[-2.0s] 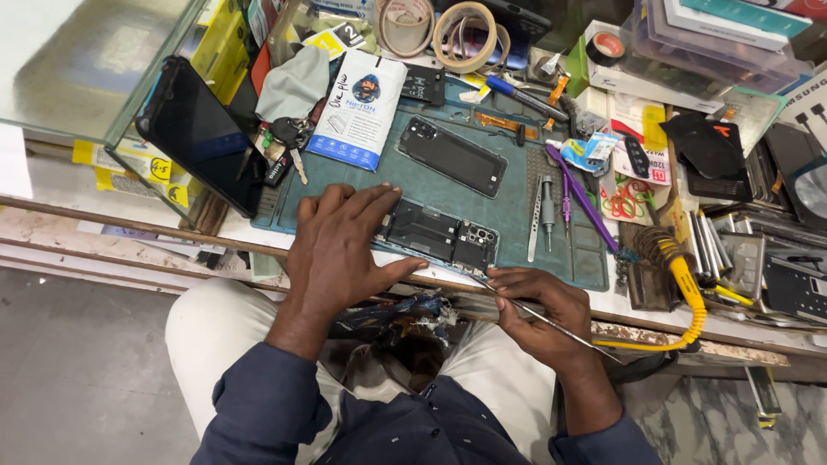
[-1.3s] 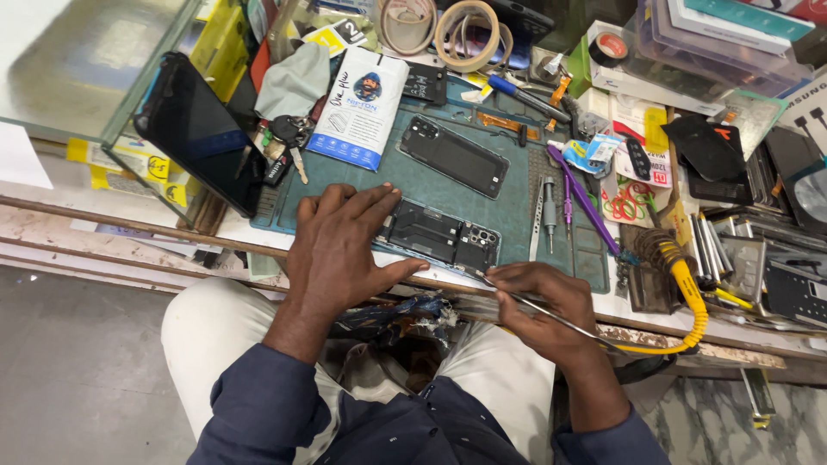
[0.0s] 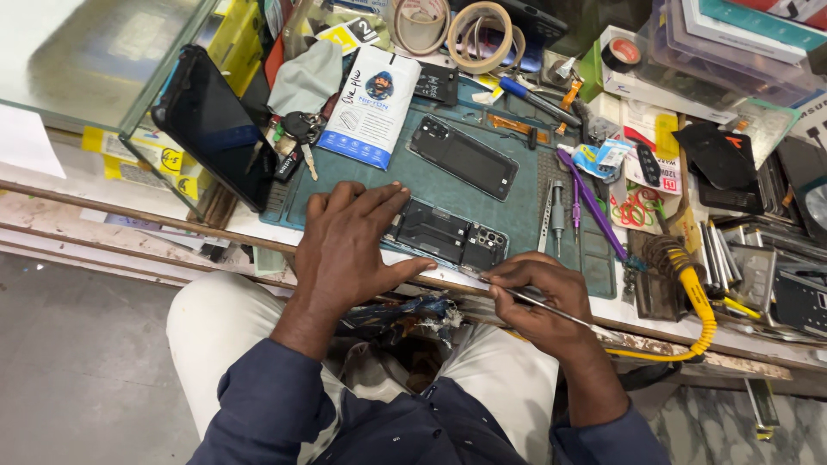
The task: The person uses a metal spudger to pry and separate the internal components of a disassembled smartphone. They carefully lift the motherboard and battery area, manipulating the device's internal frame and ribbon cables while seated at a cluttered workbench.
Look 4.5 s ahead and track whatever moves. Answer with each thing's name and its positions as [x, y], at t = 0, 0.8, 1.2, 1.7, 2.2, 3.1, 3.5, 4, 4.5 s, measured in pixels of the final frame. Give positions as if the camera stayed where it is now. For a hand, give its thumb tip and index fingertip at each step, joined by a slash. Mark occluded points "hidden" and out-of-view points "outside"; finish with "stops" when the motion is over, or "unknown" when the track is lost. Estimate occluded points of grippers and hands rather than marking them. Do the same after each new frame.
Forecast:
thin metal spudger: [548, 307] [531, 299] [527, 299] [522, 301] [516, 297] [506, 292] stops
left hand: [430, 268]/[402, 189] [429, 271]/[398, 193] [424, 272]/[398, 193] [421, 274]/[396, 194] [410, 271]/[395, 195] [409, 267]/[392, 195] [410, 267]/[394, 196] [410, 270]/[397, 194] [404, 269]/[395, 197]
right hand: [496, 293]/[501, 284] [481, 286]/[486, 279] [477, 285]/[487, 281] [474, 287]/[481, 281] [465, 283]/[471, 277] [456, 280]/[461, 270] [454, 282]/[458, 271] stops

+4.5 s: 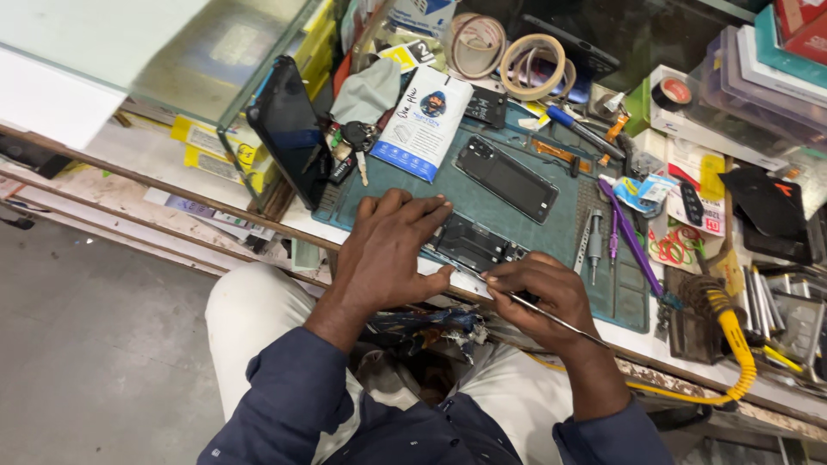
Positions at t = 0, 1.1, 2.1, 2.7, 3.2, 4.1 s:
right hand: [493, 298]/[498, 286] [485, 290]/[487, 279] [483, 290]/[489, 281] [487, 293]/[491, 282] [493, 291]/[495, 279] [477, 285]/[481, 272]

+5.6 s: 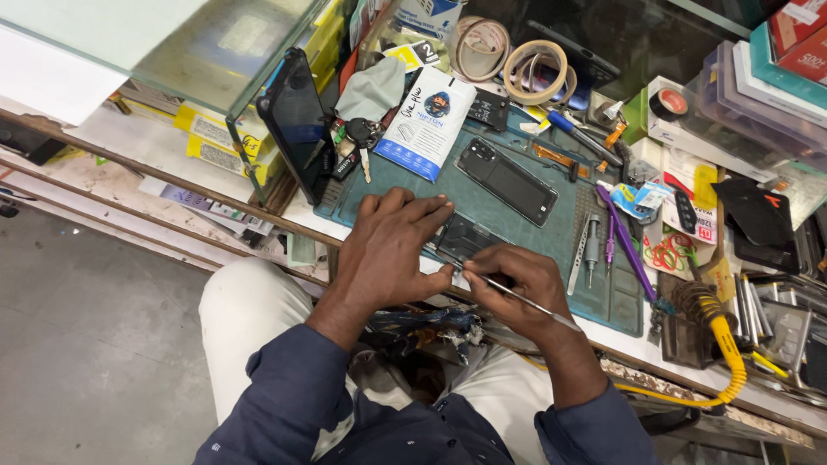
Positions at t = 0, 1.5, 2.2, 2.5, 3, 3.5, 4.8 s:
opened smartphone with exposed internals: [469, 243] [459, 241] [457, 241] [460, 240] [459, 240] [459, 240] [508, 262]
thin metal spudger: [519, 297] [500, 300] [508, 293] [506, 291] [507, 291] [509, 296] [632, 339]
left hand: [443, 275]/[443, 204] [440, 277]/[442, 205] [441, 277]/[440, 207] [445, 277]/[443, 207] [440, 277]/[442, 206] [440, 277]/[444, 206] [491, 303]/[522, 224]
right hand: [468, 279]/[474, 271] [452, 277]/[461, 270] [459, 273]/[462, 265] [457, 274]/[466, 267] [454, 272]/[460, 264] [457, 277]/[467, 269] [598, 298]/[605, 283]

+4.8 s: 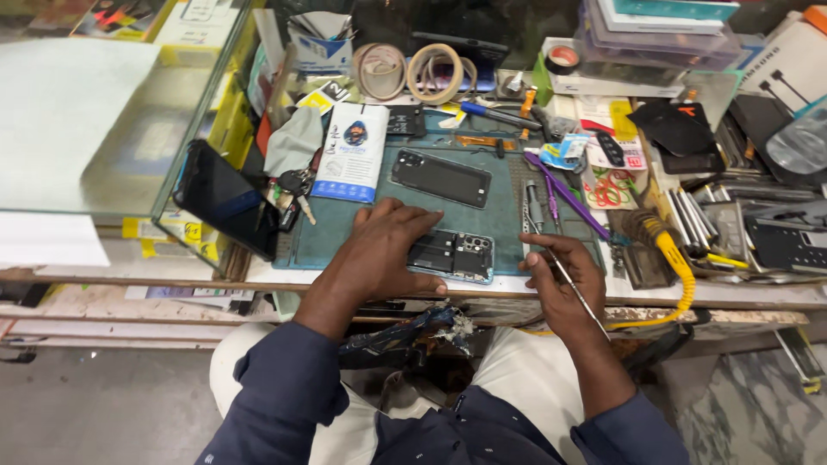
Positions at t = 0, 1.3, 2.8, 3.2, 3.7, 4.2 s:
opened smartphone with exposed internals: [437, 253] [420, 226] [424, 236] [438, 213] stops
thin metal spudger: [571, 284] hidden [514, 210] stops
left hand: [433, 295]/[438, 214] [444, 244]/[409, 201] [423, 239]/[408, 208] [438, 244]/[416, 191] [433, 215]/[423, 183] [428, 211]/[419, 188]
right hand: [532, 257]/[536, 240] [520, 220]/[507, 185] [445, 274]/[456, 225] [428, 252]/[454, 185] [434, 232]/[433, 182] [436, 238]/[437, 186]

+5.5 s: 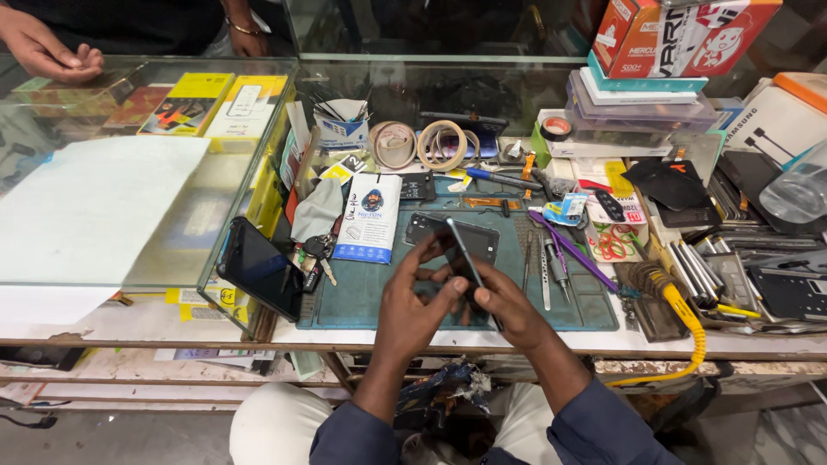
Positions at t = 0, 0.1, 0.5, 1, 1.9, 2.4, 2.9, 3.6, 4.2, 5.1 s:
opened smartphone with exposed internals: [472, 270] [462, 273] [452, 274] [446, 276] [444, 284] [448, 296] [456, 300] [459, 300] [454, 302] [459, 313]
thin metal spudger: [526, 264] [526, 264] [526, 264] [526, 264] [526, 264] hidden hidden [554, 261] [532, 271] hidden
left hand: [462, 282]/[433, 236] [467, 282]/[438, 235] [460, 292]/[440, 246] [450, 297]/[435, 247] [451, 309]/[427, 245] [443, 321]/[413, 248] [438, 332]/[416, 253] [442, 325]/[419, 268] [440, 332]/[415, 272] [442, 339]/[415, 282]
right hand: [482, 295]/[448, 267] [472, 303]/[453, 252] [458, 310]/[453, 241] [446, 321]/[448, 244] [449, 327]/[457, 239] [463, 332]/[456, 253] [512, 278]/[533, 277] [546, 246]/[548, 234] [518, 265]/[518, 248] unknown

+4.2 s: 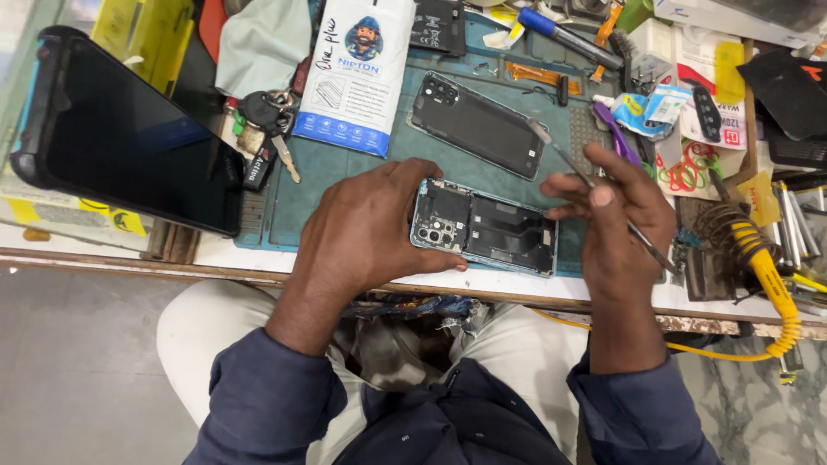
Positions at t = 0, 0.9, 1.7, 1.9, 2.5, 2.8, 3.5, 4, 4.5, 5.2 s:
opened smartphone with exposed internals: [485, 227] [491, 247] [488, 247] [487, 251] [423, 238] [427, 240] [427, 236] [427, 236] [429, 233] [420, 230]
thin metal spudger: [603, 196] hidden [597, 238] [600, 238] [546, 210] [562, 227] [559, 233] [556, 232] [557, 237] [549, 197]
left hand: [457, 267]/[429, 170] [458, 277]/[429, 186] [465, 284]/[436, 182] [461, 292]/[436, 201] [408, 284]/[363, 197] [414, 288]/[365, 201] [415, 283]/[366, 200] [414, 284]/[365, 200] [413, 280]/[366, 199] [404, 280]/[361, 194]

